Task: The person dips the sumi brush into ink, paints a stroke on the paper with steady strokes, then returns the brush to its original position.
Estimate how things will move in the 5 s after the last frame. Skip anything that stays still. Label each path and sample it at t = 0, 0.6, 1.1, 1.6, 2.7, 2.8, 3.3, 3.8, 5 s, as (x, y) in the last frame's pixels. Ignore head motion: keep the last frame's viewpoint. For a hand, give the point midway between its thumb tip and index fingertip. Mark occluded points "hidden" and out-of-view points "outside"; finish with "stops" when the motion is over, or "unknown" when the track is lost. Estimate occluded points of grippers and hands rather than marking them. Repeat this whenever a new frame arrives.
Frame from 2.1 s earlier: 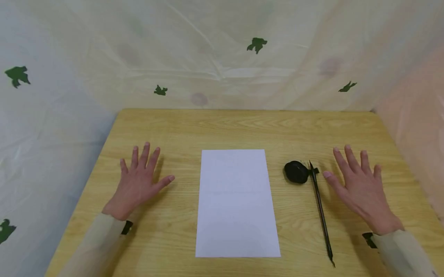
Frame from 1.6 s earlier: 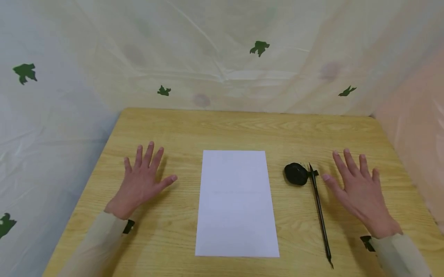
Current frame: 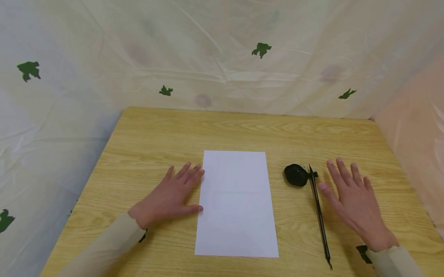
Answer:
dark sumi brush with hanging loop: (320, 215) (320, 215) (320, 215) (320, 215) (318, 214) (317, 214) (316, 214) (321, 209) (348, 192)

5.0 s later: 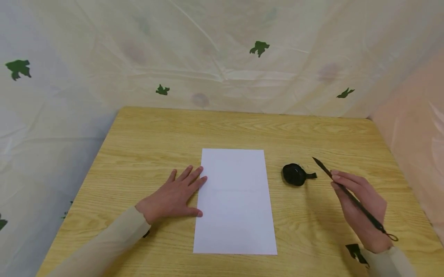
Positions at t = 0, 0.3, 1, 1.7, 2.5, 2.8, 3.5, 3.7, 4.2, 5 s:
dark sumi brush with hanging loop: (348, 193) (362, 182) (348, 158) (333, 155) (334, 155) (332, 156) (338, 154) (337, 155) (348, 153) (279, 157)
right hand: (334, 179) (340, 172) (337, 161) (325, 162) (326, 161) (326, 161) (330, 159) (331, 160) (328, 158) (269, 164)

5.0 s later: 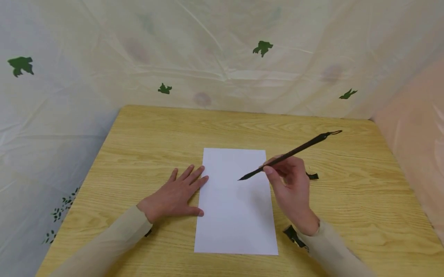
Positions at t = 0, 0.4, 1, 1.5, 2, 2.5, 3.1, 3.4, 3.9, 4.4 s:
dark sumi brush with hanging loop: (282, 158) (250, 160) (227, 165) (220, 166) (220, 167) (224, 167) (228, 168) (231, 168) (236, 169) (240, 169)
right hand: (272, 164) (241, 168) (223, 173) (218, 175) (218, 175) (221, 175) (225, 175) (228, 176) (232, 176) (237, 176)

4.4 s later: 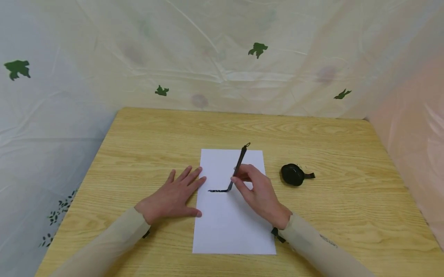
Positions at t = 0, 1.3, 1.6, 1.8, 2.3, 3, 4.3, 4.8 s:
dark sumi brush with hanging loop: (237, 169) (247, 168) (248, 168) (250, 168) (253, 168) (258, 168) (267, 168) (269, 168)
right hand: (234, 177) (244, 176) (245, 177) (246, 177) (250, 176) (255, 176) (262, 175) (265, 176)

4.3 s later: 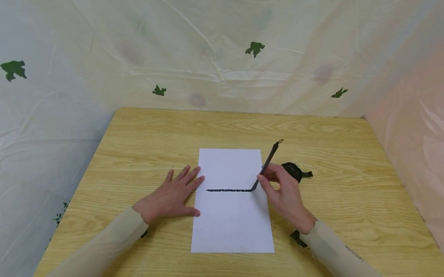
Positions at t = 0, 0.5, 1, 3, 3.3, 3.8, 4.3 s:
dark sumi brush with hanging loop: (264, 167) (267, 167) (269, 168) (292, 162) (299, 162) (318, 163) (342, 165)
right hand: (260, 174) (263, 174) (265, 174) (284, 168) (290, 167) (307, 167) (329, 167)

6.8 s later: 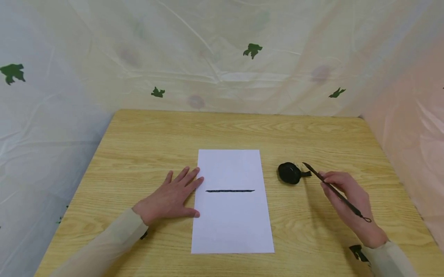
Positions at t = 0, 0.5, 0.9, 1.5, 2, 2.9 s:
dark sumi brush with hanging loop: (331, 188) (322, 196) (323, 197) (318, 206) (311, 205) (310, 206)
right hand: (323, 183) (319, 192) (321, 195) (317, 202) (319, 203) (319, 193)

